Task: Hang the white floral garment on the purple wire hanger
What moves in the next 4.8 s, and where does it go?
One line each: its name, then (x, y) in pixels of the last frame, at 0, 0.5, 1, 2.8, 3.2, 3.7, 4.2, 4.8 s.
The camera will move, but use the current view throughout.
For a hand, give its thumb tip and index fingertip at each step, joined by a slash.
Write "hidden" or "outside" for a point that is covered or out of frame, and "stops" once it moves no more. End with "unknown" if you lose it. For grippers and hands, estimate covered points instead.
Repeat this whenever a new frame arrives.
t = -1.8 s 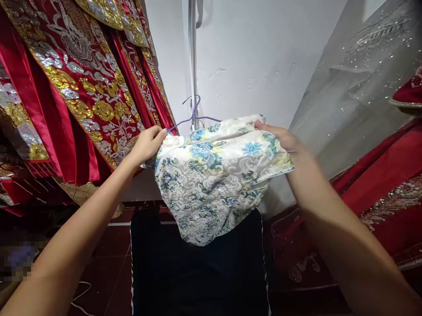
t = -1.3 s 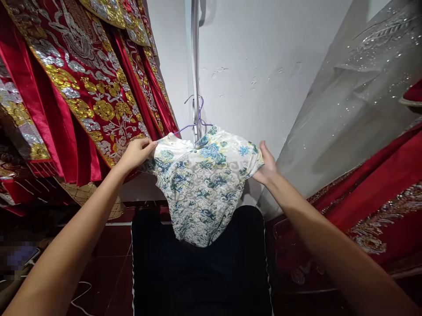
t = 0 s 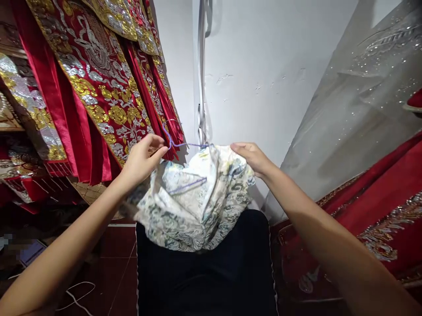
white floral garment: (194, 200) (201, 189) (207, 181) (219, 182) (207, 191) (184, 214) (210, 219) (212, 204)
purple wire hanger: (179, 160) (201, 140) (202, 142) (202, 142) (207, 143) stops
left hand: (168, 149)/(166, 148) (201, 191)/(203, 183) (207, 204)/(211, 202) (196, 159)/(190, 144) (176, 147)/(173, 137) unknown
right hand: (231, 147)/(230, 154) (250, 141)/(247, 147) (220, 201)/(222, 197) (284, 147)/(277, 149) (252, 187)/(251, 177) (214, 192)/(214, 194) (221, 176)/(211, 194) (223, 172)/(216, 169)

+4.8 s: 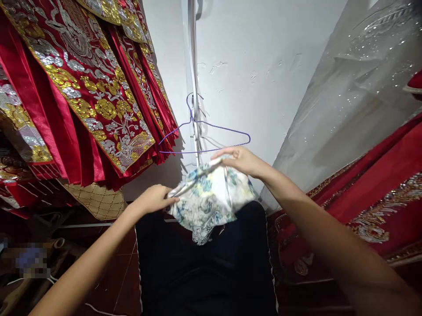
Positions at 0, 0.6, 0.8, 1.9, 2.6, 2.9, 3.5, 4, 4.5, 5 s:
white floral garment: (210, 197) (200, 190) (203, 188) (203, 179) (173, 225) (153, 222) (195, 178) (200, 173) (196, 183) (189, 181)
purple wire hanger: (201, 136) (201, 136) (207, 135) (197, 128) (154, 163) (167, 167) (177, 151) (207, 113) (197, 137) (197, 137)
left hand: (179, 201)/(169, 205) (156, 157)/(156, 162) (162, 148)/(165, 148) (159, 134)/(158, 139) (162, 121)/(172, 131) (193, 134)/(192, 125) (180, 174)/(175, 168) (183, 184)/(178, 177) (179, 199)/(177, 195) (181, 204)/(180, 196)
right hand: (219, 164)/(212, 162) (222, 152)/(219, 157) (221, 155)/(217, 159) (251, 128)/(237, 134) (206, 185)/(200, 151) (202, 177)/(204, 147) (207, 157)/(212, 127) (226, 137)/(239, 113) (223, 178)/(222, 171) (194, 197)/(196, 200)

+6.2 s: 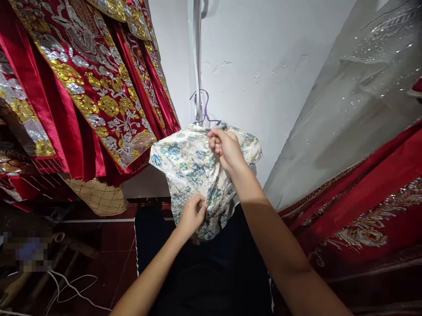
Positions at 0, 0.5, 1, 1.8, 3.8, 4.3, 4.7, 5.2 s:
white floral garment: (203, 178) (204, 179) (201, 180) (196, 212) (219, 176) (206, 183) (216, 171) (167, 221)
purple wire hanger: (206, 128) (206, 128) (206, 128) (206, 128) (203, 126) (204, 133) (224, 113) (176, 174)
left hand: (209, 204)/(210, 204) (201, 129)/(203, 132) (162, 179)/(162, 176) (194, 185)/(195, 178) (176, 132)/(178, 133) (167, 139)/(168, 139) (189, 113)/(184, 110) (180, 167)/(183, 175)
right hand: (212, 128)/(210, 135) (210, 145)/(208, 154) (208, 180)/(208, 187) (199, 196)/(196, 188) (256, 134)/(249, 133) (265, 138)/(247, 144) (263, 126)/(259, 133) (215, 173)/(210, 165)

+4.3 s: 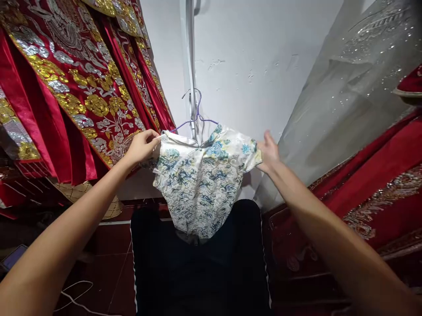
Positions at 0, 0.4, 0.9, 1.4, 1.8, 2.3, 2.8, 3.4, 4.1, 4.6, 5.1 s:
white floral garment: (201, 182) (211, 170) (161, 223) (194, 172) (196, 179) (197, 173) (199, 177) (193, 180) (206, 180) (185, 214) (200, 206)
purple wire hanger: (198, 132) (217, 110) (168, 175) (183, 113) (191, 130) stops
left hand: (160, 138)/(161, 138) (183, 111)/(178, 108) (173, 167)/(176, 175) (171, 151)/(174, 140) (197, 186)/(197, 190) (208, 190)/(196, 186) (191, 128)/(179, 120) (193, 151)/(184, 147) (169, 133)/(168, 129) (158, 183)/(159, 183) (185, 177)/(186, 166)
right hand: (258, 136)/(241, 142) (256, 124)/(252, 131) (210, 172)/(204, 164) (230, 117)/(228, 124) (244, 133)/(239, 137) (198, 199)/(202, 201) (203, 199)/(207, 208) (193, 134)/(196, 139) (251, 164)/(255, 166) (208, 185)/(208, 185) (204, 167)/(192, 180)

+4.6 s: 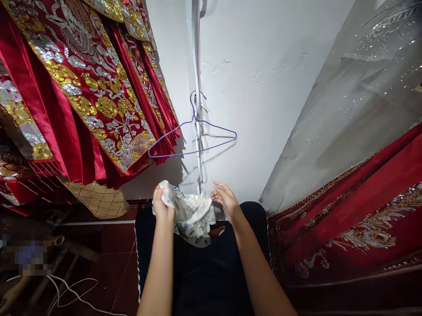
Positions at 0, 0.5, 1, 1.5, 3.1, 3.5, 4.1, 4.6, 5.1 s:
white floral garment: (189, 215) (205, 208) (205, 203) (200, 189) (202, 181) (206, 172) (156, 241) (202, 171) (202, 174)
purple wire hanger: (194, 138) (194, 138) (194, 138) (194, 138) (197, 126) (177, 129) (176, 172) (212, 107) (215, 117)
left hand: (163, 183)/(164, 184) (191, 178)/(191, 167) (177, 205)/(168, 213) (158, 181)/(159, 182) (164, 129)/(164, 134) (175, 127)/(170, 129) (206, 138)/(207, 136) (163, 157)/(177, 162) (175, 180)/(175, 174)
right hand: (213, 187)/(212, 186) (209, 168)/(197, 181) (229, 169)/(220, 164) (227, 155)/(222, 156) (253, 140)/(235, 144) (260, 107)/(222, 123) (197, 184)/(202, 146) (228, 139)/(237, 105) (230, 142)/(242, 111)

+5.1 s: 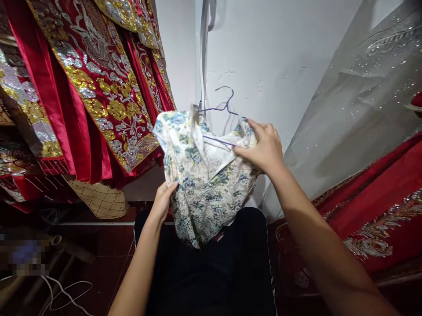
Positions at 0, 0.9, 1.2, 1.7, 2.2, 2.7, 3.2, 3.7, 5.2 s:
white floral garment: (204, 178) (198, 187) (197, 187) (194, 185) (205, 184) (205, 183) stops
purple wire hanger: (221, 125) (208, 144) stops
left hand: (178, 184)/(178, 177) (181, 200)/(189, 194) (181, 202)/(189, 197) (174, 202)/(171, 198) (206, 218)/(204, 212) (207, 217)/(206, 218) (209, 218)/(207, 221) (212, 219)/(208, 222) (213, 221)/(208, 225)
right hand: (233, 149)/(245, 120) (206, 202)/(205, 212) (203, 210)/(205, 222) (207, 210)/(207, 218) (203, 217)/(204, 223) (208, 206)/(205, 216) (213, 201)/(210, 210) (217, 196)/(211, 203) (215, 173)/(209, 178)

